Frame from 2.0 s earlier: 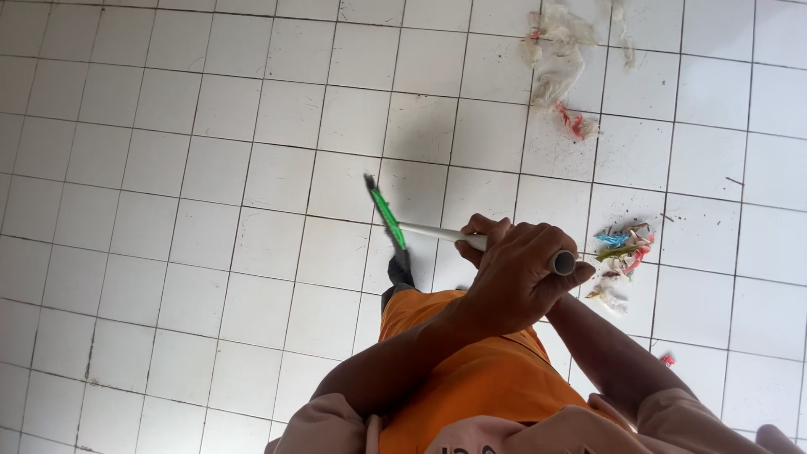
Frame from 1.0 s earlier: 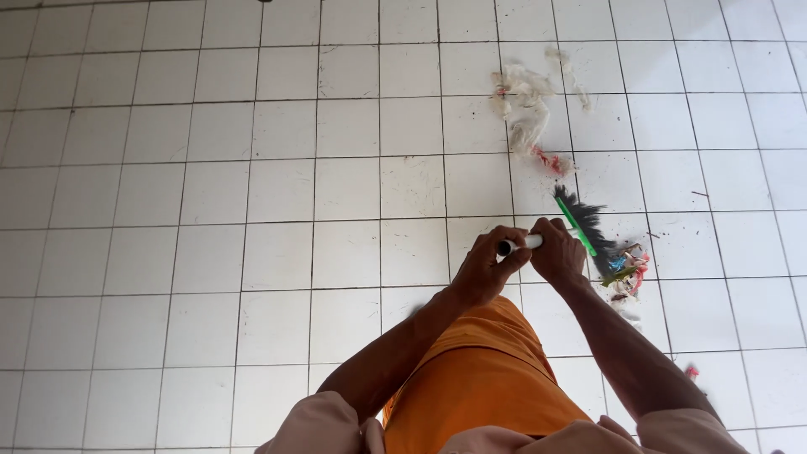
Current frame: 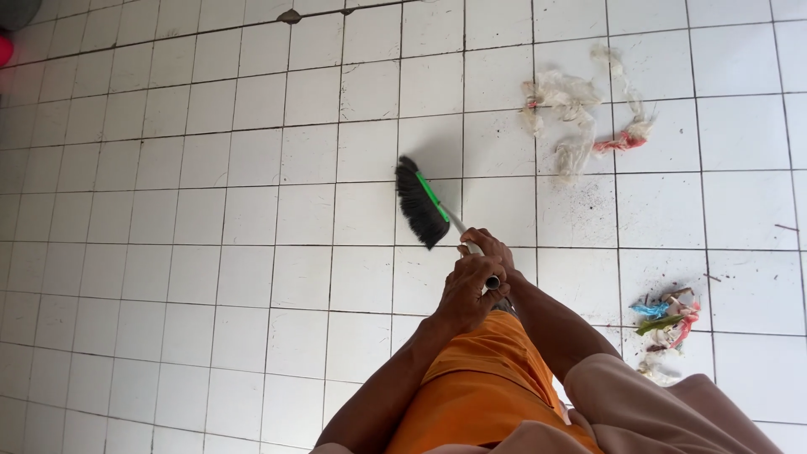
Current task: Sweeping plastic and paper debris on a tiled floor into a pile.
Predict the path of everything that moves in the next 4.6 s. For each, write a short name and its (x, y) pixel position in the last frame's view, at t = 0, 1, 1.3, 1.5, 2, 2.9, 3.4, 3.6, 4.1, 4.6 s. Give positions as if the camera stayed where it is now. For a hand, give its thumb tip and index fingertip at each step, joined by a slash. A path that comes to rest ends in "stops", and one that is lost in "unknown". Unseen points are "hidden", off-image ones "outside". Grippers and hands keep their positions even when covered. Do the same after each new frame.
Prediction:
green broom with white handle: (448, 217) (494, 113) (348, 94) (316, 90) (406, 10) outside (394, 12) (404, 8) outside outside
left hand: (510, 288)/(500, 281) (549, 69)/(539, 80) (478, 45)/(464, 64) (439, 60)/(416, 82) outside/(470, 17) outside outside outside outside outside
right hand: (458, 249)/(464, 244) (518, 139)/(531, 139) (395, 112)/(405, 112) (366, 119)/(372, 117) (432, 49)/(436, 47) (499, 4)/(509, 2) (421, 31)/(430, 25) (426, 30)/(435, 25) outside outside

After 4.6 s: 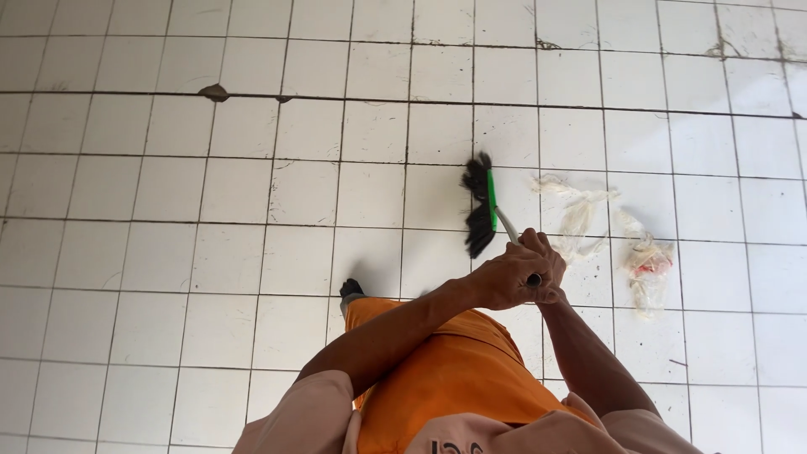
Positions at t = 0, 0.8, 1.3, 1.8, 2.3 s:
green broom with white handle: (502, 219) (273, 177) (265, 98) (409, 48) (496, 26)
left hand: (556, 301)/(539, 288) (345, 163)/(352, 171) (369, 86)/(356, 103) (484, 80)/(467, 84) (546, 42)/(523, 46)
right hand: (507, 243)/(521, 246) (323, 178)/(330, 175) (306, 124)/(307, 121) (428, 92)/(431, 90) (497, 66)/(501, 74)

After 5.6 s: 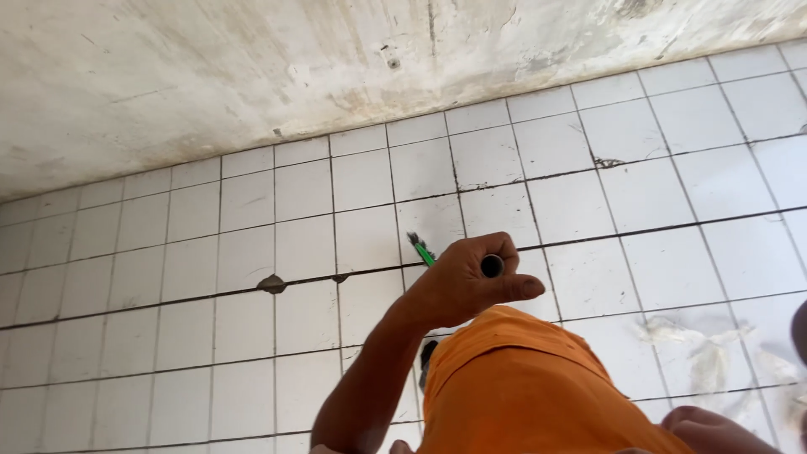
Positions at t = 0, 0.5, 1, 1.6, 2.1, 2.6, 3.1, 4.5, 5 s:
green broom with white handle: (431, 259) (515, 284) (434, 323) (503, 259) (617, 248) (514, 270) (460, 221) (445, 40) (559, 32)
left hand: (539, 289)/(499, 284) (567, 299)/(534, 297) (571, 292)/(536, 295) (597, 311)/(575, 309) (651, 272)/(617, 282) (670, 258)/(625, 263) (549, 246)/(535, 250) (532, 40)/(517, 41) (628, 41)/(618, 40)

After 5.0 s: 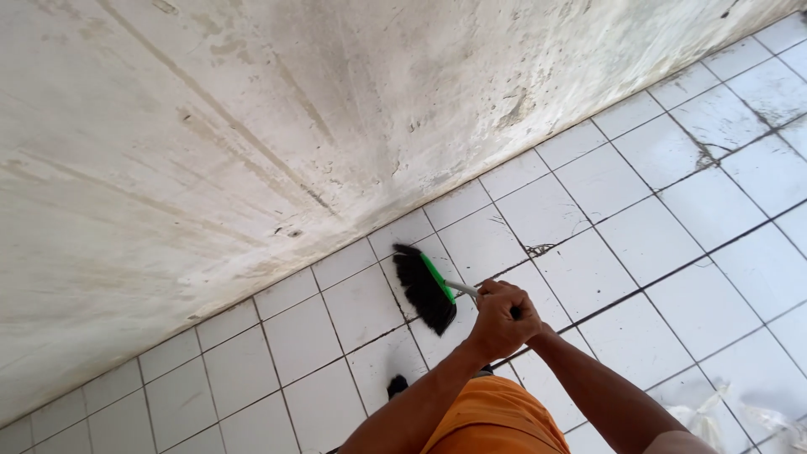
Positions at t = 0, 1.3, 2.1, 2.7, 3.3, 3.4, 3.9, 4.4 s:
green broom with white handle: (456, 286) (359, 227) (637, 202) (467, 140) (502, 153) (531, 148) (695, 147) (779, 141)
left hand: (531, 319)/(521, 322) (444, 245)/(431, 242) (627, 247)/(614, 235) (542, 163)/(524, 154) (597, 124)/(586, 117) (621, 128)/(611, 122) (742, 175)/(740, 162) (716, 153)/(721, 134)
right hand: (483, 294)/(487, 305) (383, 250)/(389, 244) (593, 229)/(609, 228) (495, 171)/(481, 173) (515, 176)/(525, 173) (539, 173)/(548, 173) (679, 177)/(679, 183) (707, 171)/(714, 176)

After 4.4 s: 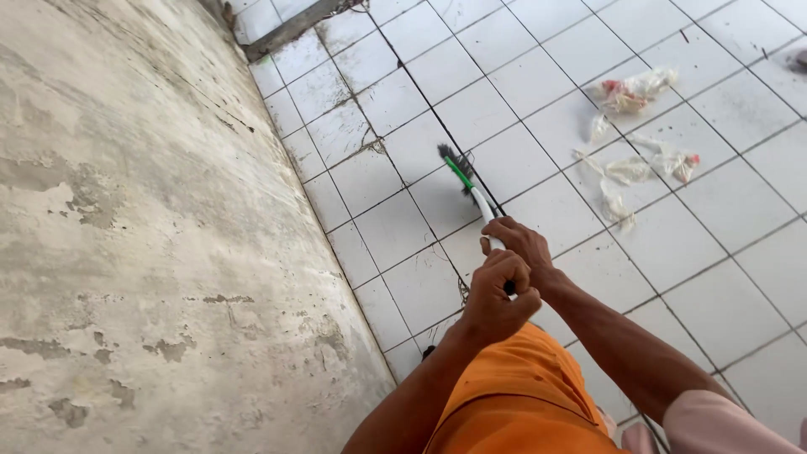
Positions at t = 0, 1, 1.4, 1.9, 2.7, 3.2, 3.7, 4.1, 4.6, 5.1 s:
green broom with white handle: (483, 206) (575, 279) (586, 144) (702, 130) (679, 141) outside outside outside (806, 63) outside
crumpled clear plastic bag with red print: (628, 93) (628, 93) (628, 93) (628, 93) (628, 93) outside (660, 65) (660, 65) (660, 65) outside
twisted clear plastic wrapper: (628, 170) (628, 170) (628, 170) (628, 170) (628, 170) outside (705, 85) (705, 85) (705, 85) outside
left hand: (528, 292)/(511, 291) (531, 227)/(524, 216) (571, 143)/(568, 127) (775, 164)/(764, 146) (717, 101)/(691, 120) outside outside outside outside outside
right hand: (483, 242)/(487, 234) (510, 250)/(522, 248) (531, 156)/(533, 152) (619, 180)/(622, 183) (625, 178)/(627, 178) (720, 42)/(717, 49) outside (792, 202)/(806, 206) (733, 112)/(749, 107) outside

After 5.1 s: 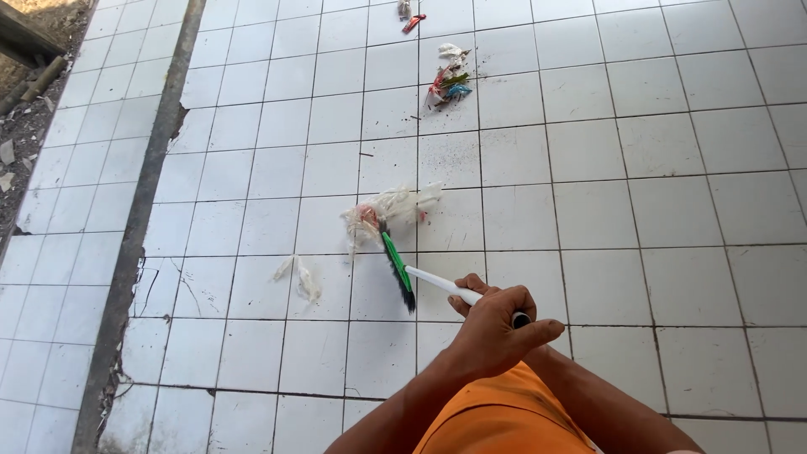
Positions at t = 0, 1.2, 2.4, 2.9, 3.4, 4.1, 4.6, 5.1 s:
green broom with white handle: (431, 280) (502, 167) (643, 59) (574, 82) (425, 52) outside outside outside
twisted clear plastic wrapper: (411, 202) (383, 181) stops
left hand: (563, 329)/(531, 328) (570, 189)/(546, 199) (762, 42)/(719, 66) (619, 81)/(598, 96) (488, 21)/(473, 43) outside outside outside
right hand: (471, 291)/(462, 290) (502, 195)/(510, 195) (645, 106)/(656, 119) (564, 124)/(580, 117) (437, 82)/(450, 87) outside outside outside

